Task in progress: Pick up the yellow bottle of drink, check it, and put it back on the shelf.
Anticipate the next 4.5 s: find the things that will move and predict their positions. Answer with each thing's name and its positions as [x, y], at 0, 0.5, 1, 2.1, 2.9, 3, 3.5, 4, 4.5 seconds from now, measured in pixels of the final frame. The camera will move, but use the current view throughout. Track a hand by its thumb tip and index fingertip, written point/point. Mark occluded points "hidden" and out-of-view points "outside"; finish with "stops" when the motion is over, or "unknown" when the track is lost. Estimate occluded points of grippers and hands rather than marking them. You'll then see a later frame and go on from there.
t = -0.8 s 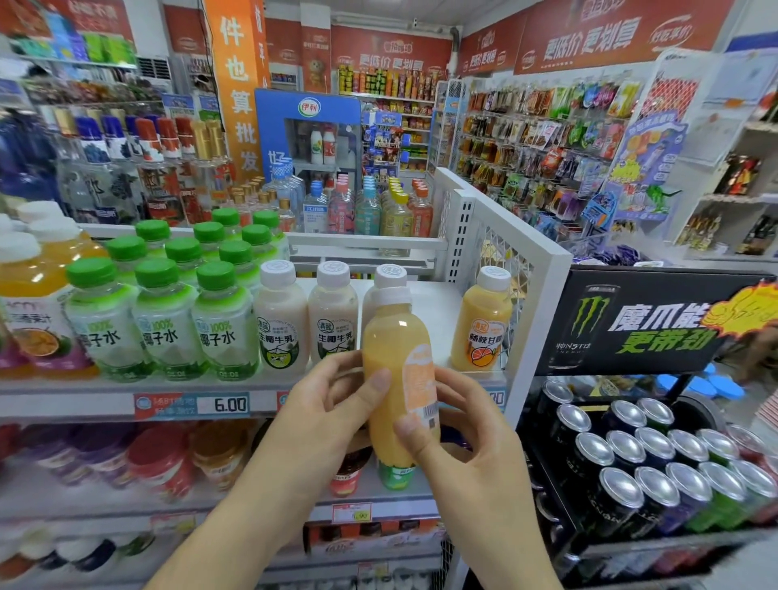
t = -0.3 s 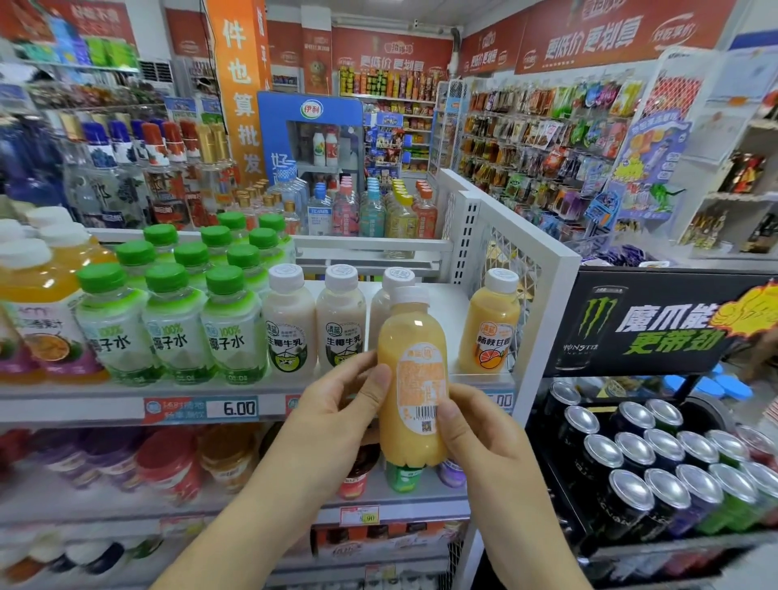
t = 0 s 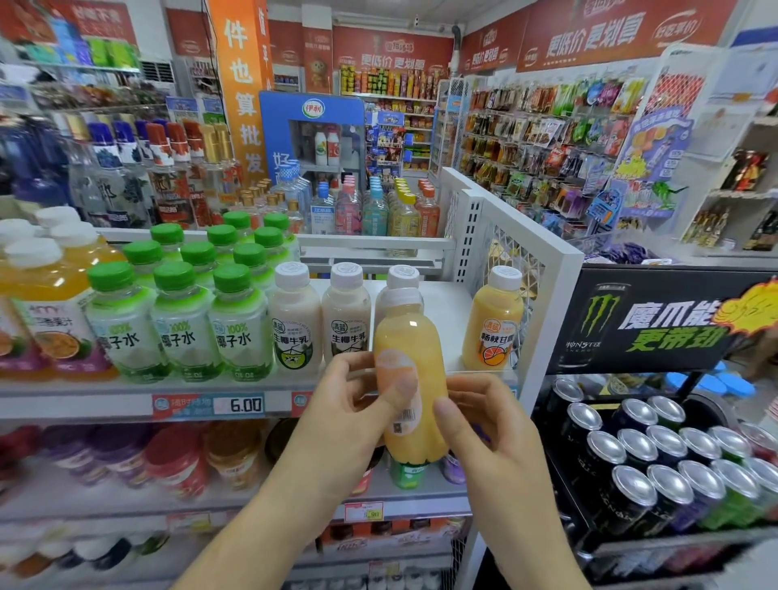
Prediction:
yellow drink bottle with white cap: [410, 380] [411, 382] [396, 388] [409, 415] [456, 337] [461, 323] [449, 306] [456, 312] [456, 312]
left hand: [419, 368]/[392, 355] [388, 371]/[409, 364] [374, 379]/[393, 366] [405, 413]/[400, 380] [430, 363]/[428, 282] [418, 326]/[416, 257] [419, 331]/[413, 265] [416, 329]/[413, 265] [431, 321]/[426, 265]
right hand: [435, 393]/[437, 390] [442, 414]/[431, 392] [419, 452]/[428, 380] [460, 455]/[445, 397] [471, 319]/[469, 282] [471, 303]/[468, 269] [455, 282]/[451, 252] [461, 294]/[455, 256] [509, 299]/[495, 266]

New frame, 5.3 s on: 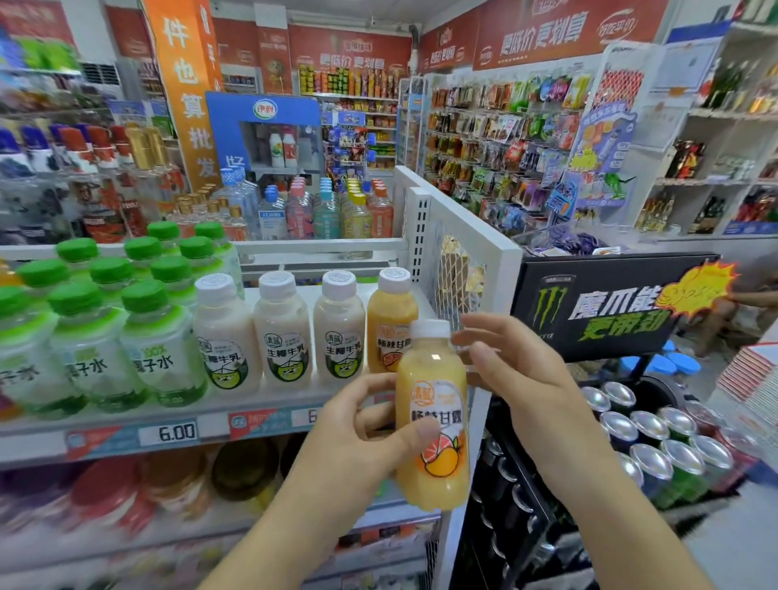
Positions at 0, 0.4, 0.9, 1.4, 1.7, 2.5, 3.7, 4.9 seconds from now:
yellow drink bottle with white cap: [432, 417] [397, 415] [380, 413] [385, 404] [370, 406] [357, 399] [385, 413] [443, 309]
left hand: [433, 432]/[410, 382] [395, 415]/[391, 383] [379, 404]/[382, 383] [365, 390]/[368, 363] [340, 383]/[367, 377] [337, 377]/[371, 372] [387, 453]/[374, 372] [413, 336]/[397, 261]
right hand: [476, 349]/[461, 325] [425, 427]/[412, 386] [420, 431]/[414, 395] [400, 424]/[403, 404] [409, 422]/[395, 402] [391, 477]/[389, 388] [420, 419]/[422, 345] [479, 294]/[445, 269]

